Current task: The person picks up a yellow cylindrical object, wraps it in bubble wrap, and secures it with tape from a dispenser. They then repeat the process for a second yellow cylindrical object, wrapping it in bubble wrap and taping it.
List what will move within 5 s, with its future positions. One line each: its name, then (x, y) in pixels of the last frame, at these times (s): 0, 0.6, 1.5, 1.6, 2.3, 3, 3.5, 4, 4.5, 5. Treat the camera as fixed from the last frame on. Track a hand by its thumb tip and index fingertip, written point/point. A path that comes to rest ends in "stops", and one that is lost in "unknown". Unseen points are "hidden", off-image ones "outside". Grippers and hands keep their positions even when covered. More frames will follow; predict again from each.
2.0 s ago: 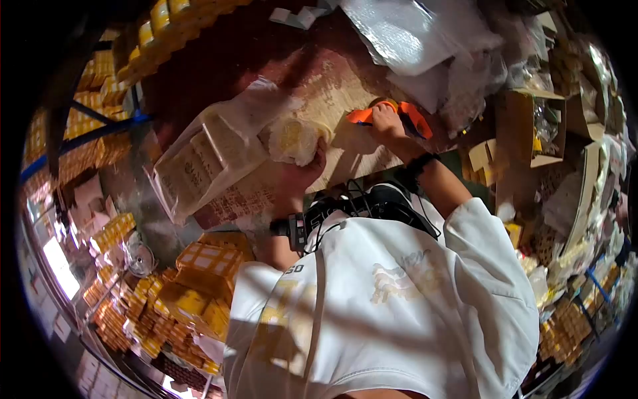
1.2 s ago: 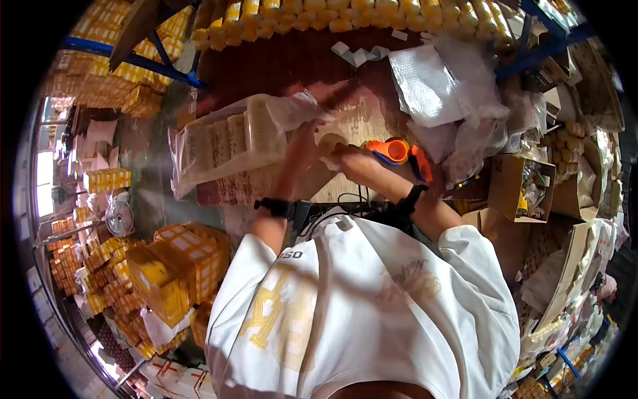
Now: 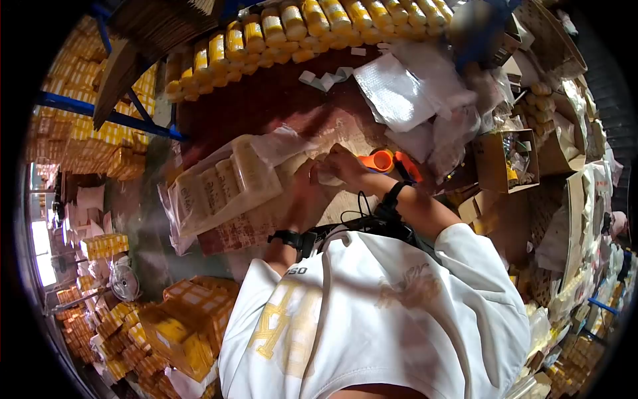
bubble-wrapped yellow cylinder: (325, 170) (332, 166) (329, 175) (329, 173) (335, 161) (335, 163) (326, 159) (325, 162) (329, 165) (327, 169)
orange and blue tape dispenser: (377, 161) (377, 161) (377, 161) (377, 161) (369, 147) (357, 158) (356, 161) (365, 158) (353, 150) (344, 150)
left hand: (325, 164)/(330, 164) (328, 159)/(325, 152) (330, 178)/(324, 177) (330, 168)/(323, 168) (346, 159)/(329, 155) (326, 158)/(327, 154) (319, 152)/(317, 152) (317, 159)/(310, 147) (314, 164)/(312, 157) (309, 164)/(310, 167)
right hand: (328, 166)/(332, 166) (330, 164)/(331, 156) (337, 181)/(335, 179) (354, 167)/(355, 164) (369, 149)/(379, 151) (351, 159)/(364, 160) (355, 163)/(365, 167) (367, 166)/(374, 160) (350, 162)/(359, 153) (348, 179)/(324, 169)

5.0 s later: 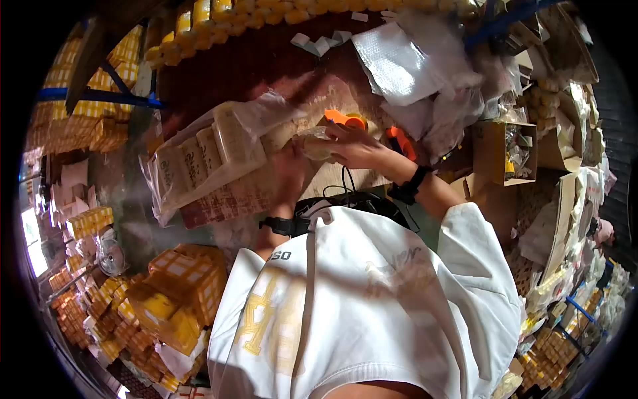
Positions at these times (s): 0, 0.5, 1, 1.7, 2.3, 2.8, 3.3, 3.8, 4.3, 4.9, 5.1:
left hand: (297, 138)/(298, 141) (296, 142)/(297, 147) (292, 134)/(293, 138) (297, 141)/(297, 142) (296, 147)/(298, 144) (305, 152)/(302, 145) (311, 153)/(307, 142) (315, 150)/(308, 132) (315, 144)/(301, 139) (321, 151)/(303, 140) (322, 149)/(305, 139)
right hand: (339, 158)/(314, 146) (333, 157)/(322, 140) (333, 153)/(323, 152) (320, 144)/(315, 133) (309, 145)/(312, 142) (309, 149)/(314, 146) (304, 154)/(310, 149) (317, 142)/(323, 141) (321, 144)/(324, 141) (341, 128)/(351, 126) (359, 134)/(359, 125)

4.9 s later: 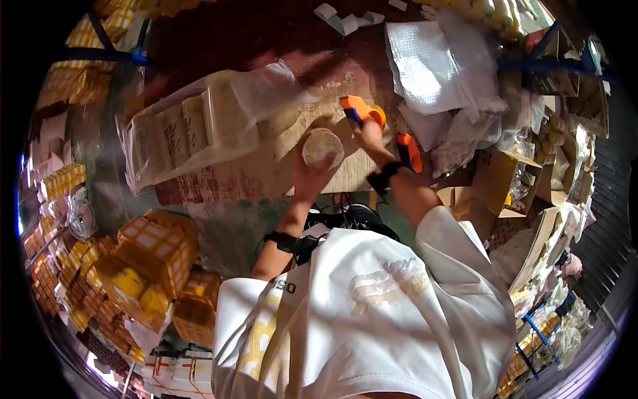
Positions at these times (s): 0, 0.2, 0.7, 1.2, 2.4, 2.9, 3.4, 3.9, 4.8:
orange and blue tape dispenser: (362, 113) (374, 124) (366, 151) (337, 166) (355, 157) (355, 157) (356, 158) (366, 145) (329, 124)
left hand: (333, 155)/(312, 136) (335, 153)/(315, 135) (337, 155)/(315, 134) (340, 157)/(315, 132) (330, 153)/(328, 135) (331, 153)/(326, 134) (331, 156)/(326, 134) (329, 159)/(330, 154) (291, 154)/(297, 142)
right hand: (352, 123)/(362, 122) (376, 140)/(376, 129) (383, 172)/(376, 147) (339, 174)/(354, 160) (353, 162)/(371, 159) (354, 169)/(359, 151) (358, 170)/(365, 151) (365, 168)/(368, 145) (332, 147)/(333, 125)

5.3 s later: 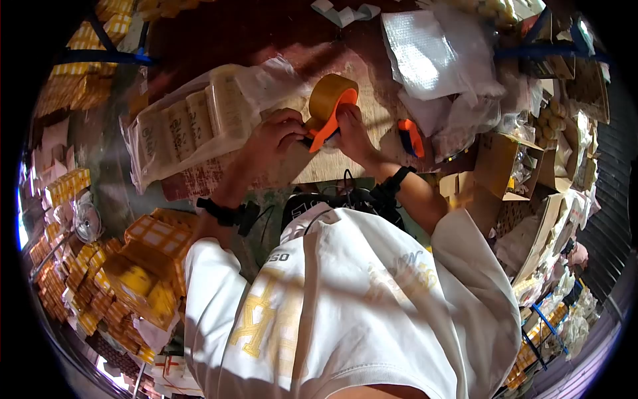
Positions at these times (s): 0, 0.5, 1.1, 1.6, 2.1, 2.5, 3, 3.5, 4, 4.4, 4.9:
bubble-wrapped yellow cylinder: hidden hidden hidden (318, 128) (319, 125) (317, 133) (317, 133) (317, 133) (317, 133) (320, 140) (313, 120)
orange and blue tape dispenser: (330, 111) (321, 116) (331, 104) (353, 119) (337, 138) (348, 131) (348, 140) (344, 137) (339, 138) (341, 134) (344, 141)
left hand: (297, 135)/(301, 131) (286, 147)/(289, 145) (318, 144)/(294, 121) (330, 135)/(314, 114) (333, 138)/(319, 118) (320, 142)/(311, 117) (305, 126)/(308, 121) (287, 124)/(296, 119) (303, 118)/(304, 116) (324, 150)/(315, 110) (320, 133)/(324, 101)
right hand: (333, 132)/(332, 112) (328, 135)/(325, 115) (328, 125)/(329, 104) (361, 141)/(368, 119) (345, 146)/(356, 139) (345, 134)/(364, 147) (346, 148)/(356, 139) (342, 148)/(359, 140) (335, 147)/(360, 148) (334, 139)/(361, 149) (342, 144)/(354, 153)

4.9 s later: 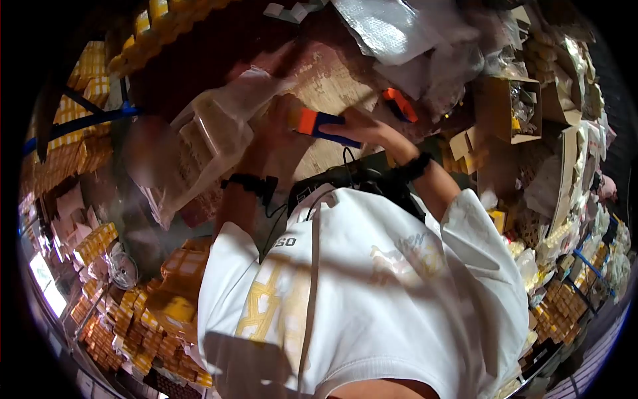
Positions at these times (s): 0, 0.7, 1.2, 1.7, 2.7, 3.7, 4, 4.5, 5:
bubble-wrapped yellow cylinder: (289, 116) (274, 116) (275, 132) (298, 136) (316, 126) (348, 109) (319, 113) (277, 124) (292, 150)
orange and blue tape dispenser: (324, 126) (308, 114) (301, 124) (301, 133) (369, 120) (391, 103) (354, 112) (319, 121) (293, 139)
left hand: (302, 126)/(294, 95) (275, 109)/(263, 95) (274, 126)/(259, 122) (283, 137)/(276, 126) (333, 144)/(328, 112) (358, 124)/(342, 96) (337, 126)/(325, 90) (293, 134)/(271, 106) (287, 159)/(264, 138)
right hand: (321, 129)/(339, 134) (306, 120)/(324, 119) (301, 134)/(324, 121) (300, 140)/(322, 126) (366, 126)/(381, 123) (380, 110)/(393, 119) (343, 116)/(360, 119) (317, 127)/(335, 126) (288, 147)/(305, 130)

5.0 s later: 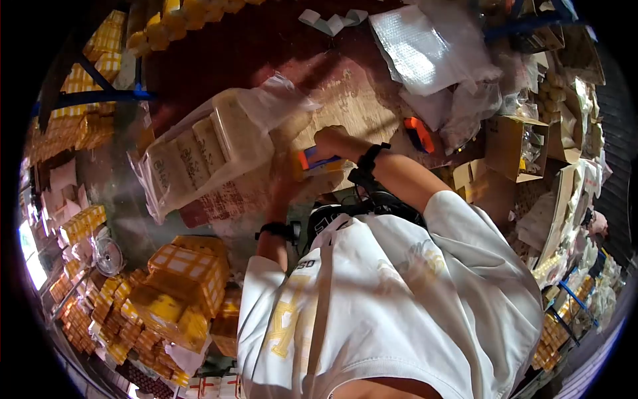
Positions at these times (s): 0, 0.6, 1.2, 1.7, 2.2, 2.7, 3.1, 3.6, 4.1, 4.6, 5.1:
bubble-wrapped yellow cylinder: (311, 166) (318, 158) (322, 160) (342, 149) (340, 163) (353, 153) (320, 160) (301, 173) (147, 51) (135, 27) hidden
orange and blue tape dispenser: (318, 157) (370, 153) (381, 158) (379, 149) (379, 162) (370, 152) (374, 138) (371, 128) (371, 128) hidden hidden
left hand: (303, 173)/(284, 148) (316, 175)/(307, 145) (349, 165)/(353, 141) (350, 165)/(344, 128) (354, 164)/(341, 140) (365, 156)/(350, 136) (323, 166)/(295, 145) (283, 178)/(266, 165) (213, 171)/(216, 166) (187, 188)/(183, 184) (205, 162)/(184, 160)
right hand: (310, 162)/(328, 148) (362, 158)/(382, 150) (381, 160)/(393, 159) (380, 153)/(392, 154) (380, 169)/(390, 167) (367, 156)/(378, 155) (365, 140)/(374, 139) (338, 181)/(316, 148) (152, 60)/(164, 54) (124, 29)/(131, 26) (136, 34)/(142, 27)

